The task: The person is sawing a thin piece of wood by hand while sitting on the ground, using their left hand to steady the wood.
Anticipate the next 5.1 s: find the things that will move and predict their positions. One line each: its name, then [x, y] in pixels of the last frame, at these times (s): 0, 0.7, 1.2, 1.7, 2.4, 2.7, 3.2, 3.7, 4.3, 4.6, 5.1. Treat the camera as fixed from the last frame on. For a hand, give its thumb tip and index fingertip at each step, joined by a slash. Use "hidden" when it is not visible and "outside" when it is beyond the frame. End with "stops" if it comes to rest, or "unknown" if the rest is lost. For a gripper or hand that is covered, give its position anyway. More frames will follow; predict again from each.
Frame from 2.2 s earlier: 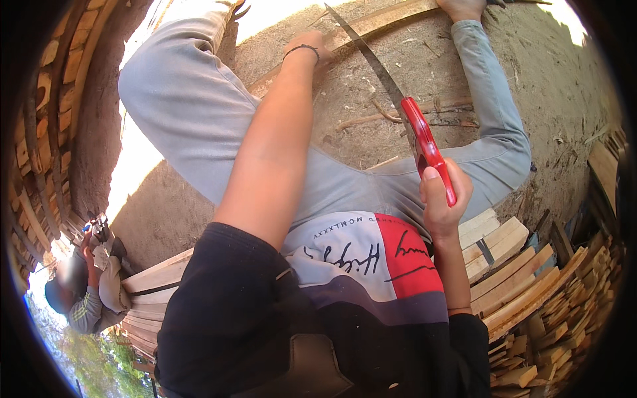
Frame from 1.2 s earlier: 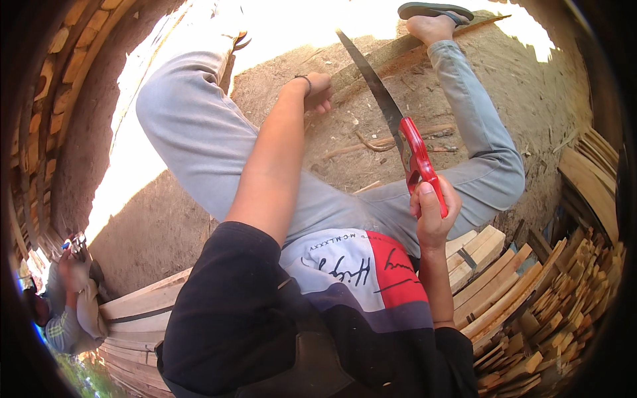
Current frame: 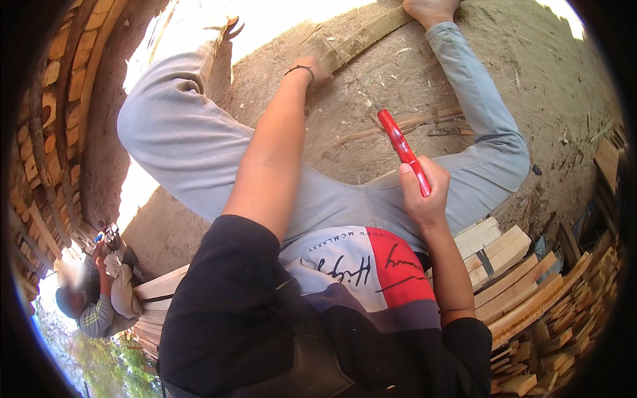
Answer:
hand saw with red handle: [378, 109] [382, 111] [386, 113] [386, 129] [369, 96] [372, 95] [379, 103] [377, 106] [392, 130] [375, 98] [386, 109]
left hand: [326, 80]/[316, 77] [321, 75]/[313, 70] [319, 74]/[312, 68] [315, 73]/[307, 68] [320, 72]/[309, 68] [320, 72]/[309, 68] [324, 74]/[312, 67] [326, 75]/[314, 71] [321, 75]/[310, 71] [325, 75]/[313, 70] [326, 73]/[314, 71]
right hand: [401, 163]/[410, 178] [405, 167]/[411, 183] [407, 171]/[414, 187] [408, 182]/[416, 196] [395, 151]/[405, 168] [400, 143]/[407, 159] [403, 152]/[408, 170] [405, 159]/[410, 177] [413, 182]/[417, 196] [401, 152]/[406, 168] [413, 165]/[414, 180]

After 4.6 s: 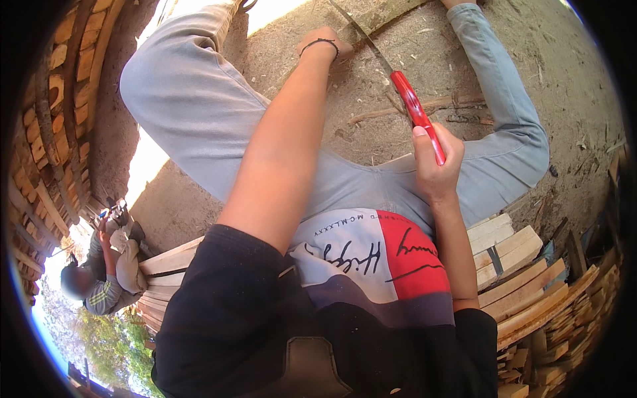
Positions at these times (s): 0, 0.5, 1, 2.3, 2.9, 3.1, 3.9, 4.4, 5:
hand saw with red handle: [392, 75] [404, 88] [410, 112] [520, 135] [405, 47] [376, 27] [391, 62] [406, 76] [401, 70]
long thin wooden slat with bark: [376, 18] [376, 18] [370, 22] [377, 11] [389, 14] [395, 11] [380, 6] outside [385, 3]
left hand: [340, 52]/[328, 47] [341, 50]/[328, 48] [340, 51]/[329, 48] [335, 47]/[330, 37] [350, 48]/[331, 30] [353, 51]/[335, 33] [343, 38]/[329, 33] [348, 36]/[333, 21] [350, 43]/[334, 33]
right hand: [418, 133]/[423, 151] [431, 148]/[430, 165] [433, 167]/[435, 182] [517, 320]/[495, 285] [430, 120]/[433, 136] [397, 77]/[406, 98] [417, 127]/[422, 148] [427, 136]/[432, 152] [425, 136]/[428, 150]

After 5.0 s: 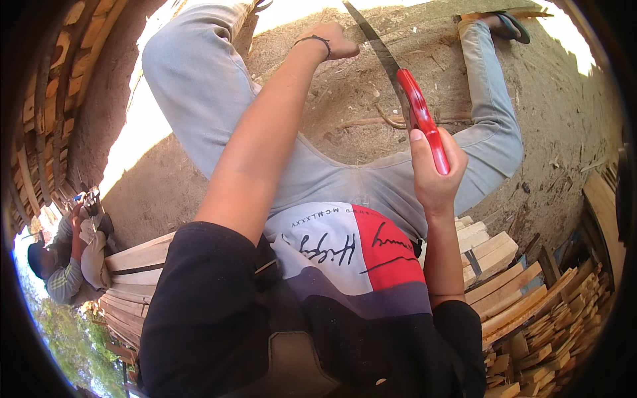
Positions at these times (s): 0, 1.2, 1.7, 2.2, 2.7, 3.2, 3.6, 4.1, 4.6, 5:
hand saw with red handle: [396, 75] [400, 90] [401, 86] [396, 82] [385, 70] [388, 58] [384, 54] [385, 59] [397, 84] [396, 84]
long thin wooden slat with bark: [386, 22] [399, 29] [407, 31] [428, 21] [426, 24] [409, 25] [404, 23] [403, 23] stops
left hand: [348, 53]/[334, 43] [346, 61]/[333, 55] [347, 62]/[336, 60] [349, 59]/[336, 56] [346, 63]/[332, 55] stops
right hand: [412, 134]/[413, 148] [414, 142]/[419, 161] [413, 139]/[416, 158] [403, 139]/[409, 157] [391, 127]/[395, 143] [405, 112]/[408, 134] [402, 111]/[406, 133] [401, 114]/[405, 136] [417, 138]/[422, 161] [412, 131]/[415, 153]

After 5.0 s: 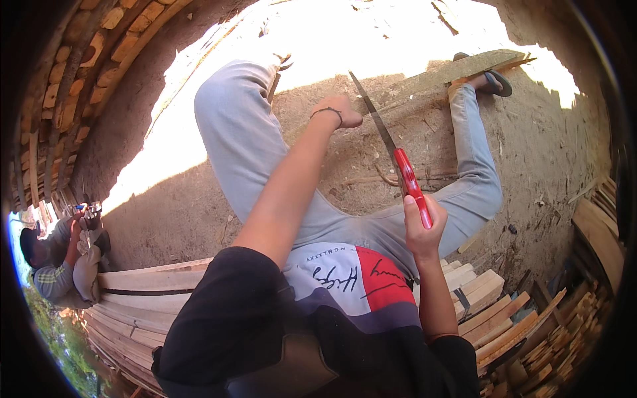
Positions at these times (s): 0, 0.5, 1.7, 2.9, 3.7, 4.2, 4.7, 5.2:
hand saw with red handle: [394, 149] [392, 152] [375, 112] [387, 156] [440, 142] [411, 148] [391, 159] [394, 154]
left hand: [352, 120]/[343, 119] [351, 125]/[343, 123] [351, 124]/[343, 120] [344, 115]/[338, 115] [352, 121]/[343, 110] [348, 121]/[336, 114] [345, 117]/[334, 107] [349, 118]/[344, 111]
right hand: [406, 187]/[408, 203] [403, 189]/[405, 205] [390, 150]/[392, 168] [393, 209]/[397, 225] [481, 239]/[456, 240] [415, 208]/[420, 223] [395, 210]/[405, 226] [403, 202]/[409, 218]

